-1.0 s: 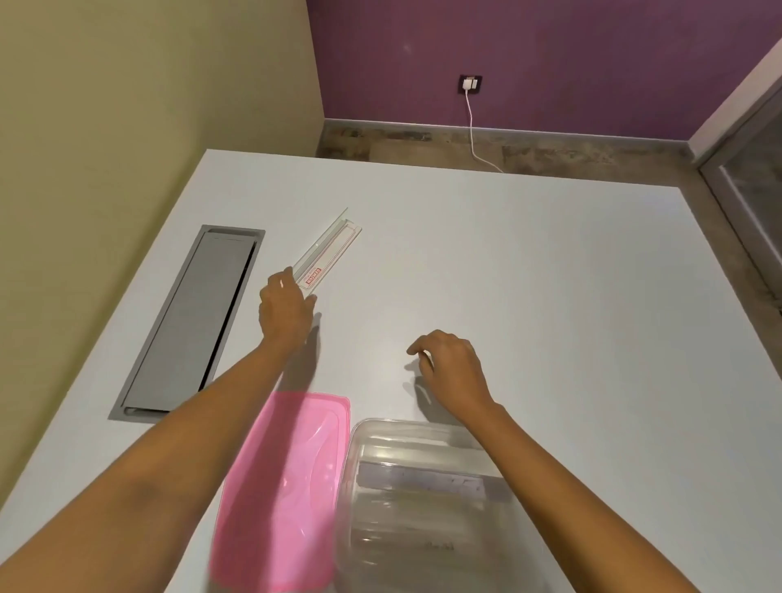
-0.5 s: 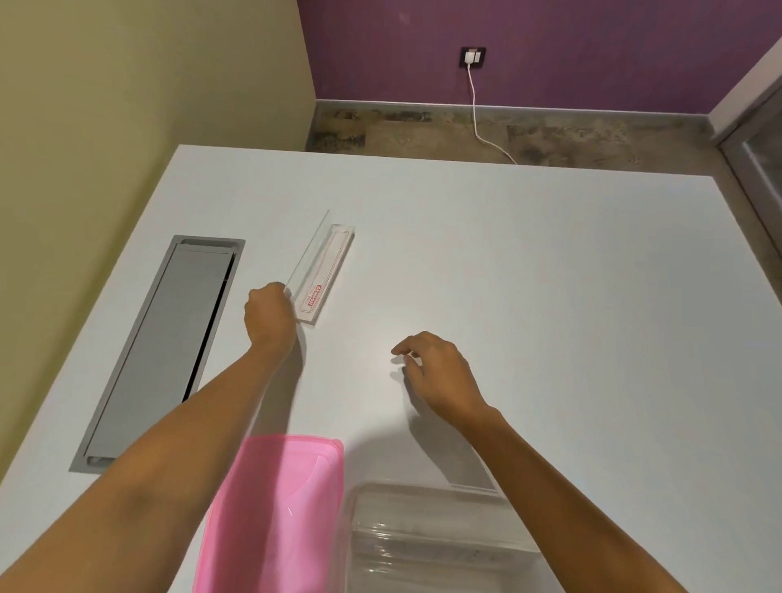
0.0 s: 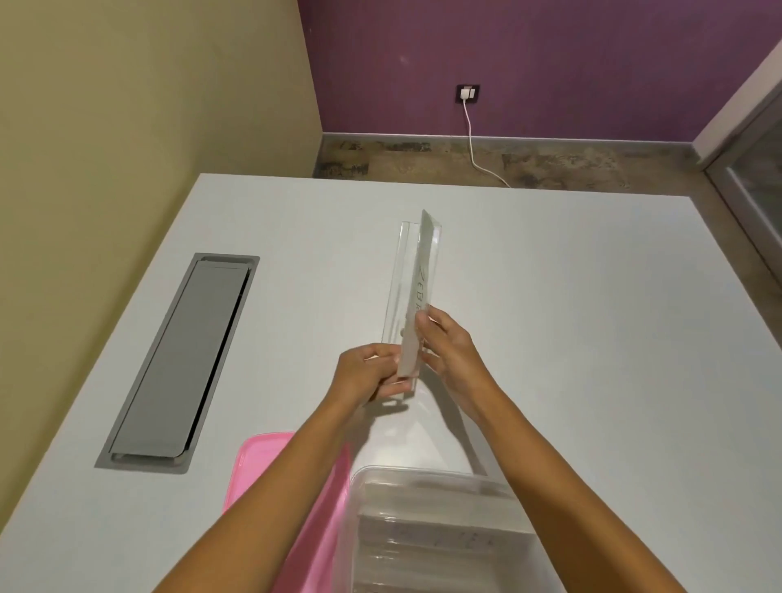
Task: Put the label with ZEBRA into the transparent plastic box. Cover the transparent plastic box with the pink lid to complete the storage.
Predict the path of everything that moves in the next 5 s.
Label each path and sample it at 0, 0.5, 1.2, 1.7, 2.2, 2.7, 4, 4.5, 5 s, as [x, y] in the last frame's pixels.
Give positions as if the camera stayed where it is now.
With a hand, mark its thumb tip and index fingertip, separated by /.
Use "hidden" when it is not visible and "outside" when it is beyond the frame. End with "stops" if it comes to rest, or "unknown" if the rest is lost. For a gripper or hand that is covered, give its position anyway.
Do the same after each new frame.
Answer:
clear label holder marked ZEBRA: [414, 301] [448, 372] [453, 573] outside outside outside outside outside hidden
pink plastic lid: [279, 514] [279, 514] [279, 514] [279, 514] [279, 514] [279, 514] [260, 449] [405, 488] [454, 517]
left hand: [399, 364]/[402, 356] [452, 447]/[453, 438] [345, 504]/[339, 467] [340, 509]/[346, 490] [340, 508]/[346, 489] [329, 525]/[346, 532] [114, 586]/[139, 551] [206, 502]/[251, 520] [359, 470]/[371, 467]
right hand: [415, 316]/[410, 310] [442, 387]/[426, 362] outside/[455, 507] outside/[436, 560] outside/[443, 580] outside/[436, 566] outside/[498, 589] [600, 576]/[541, 561] outside/[588, 574]

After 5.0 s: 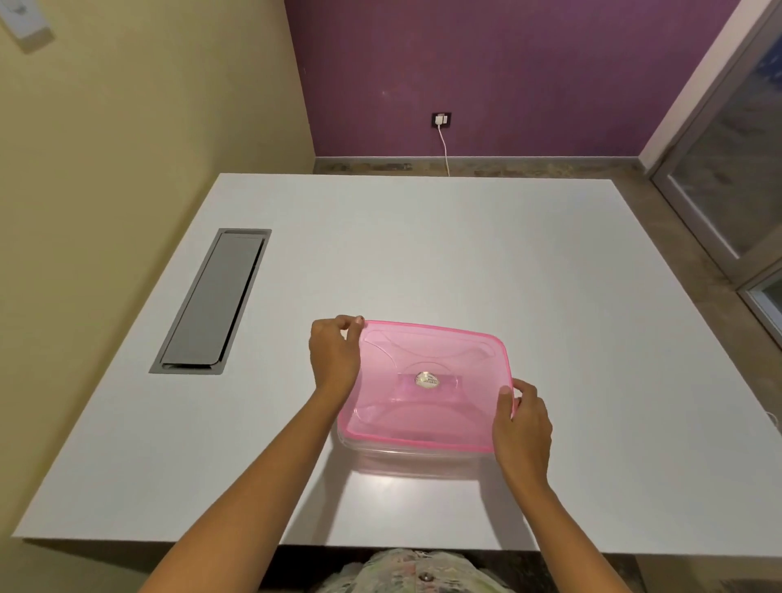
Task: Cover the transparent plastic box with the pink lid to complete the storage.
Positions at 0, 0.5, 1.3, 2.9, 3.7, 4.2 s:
pink plastic lid: [426, 385] [421, 396] stops
left hand: [355, 319]/[363, 324] [353, 337]/[356, 340] [351, 339]/[352, 345] [350, 327]/[348, 349] [323, 384]/[343, 406] [323, 383]/[344, 406]
right hand: [511, 388]/[511, 382] [498, 397]/[502, 392] [482, 337]/[480, 351] [484, 349]/[475, 354] [484, 351]/[475, 355] [485, 334]/[484, 351]

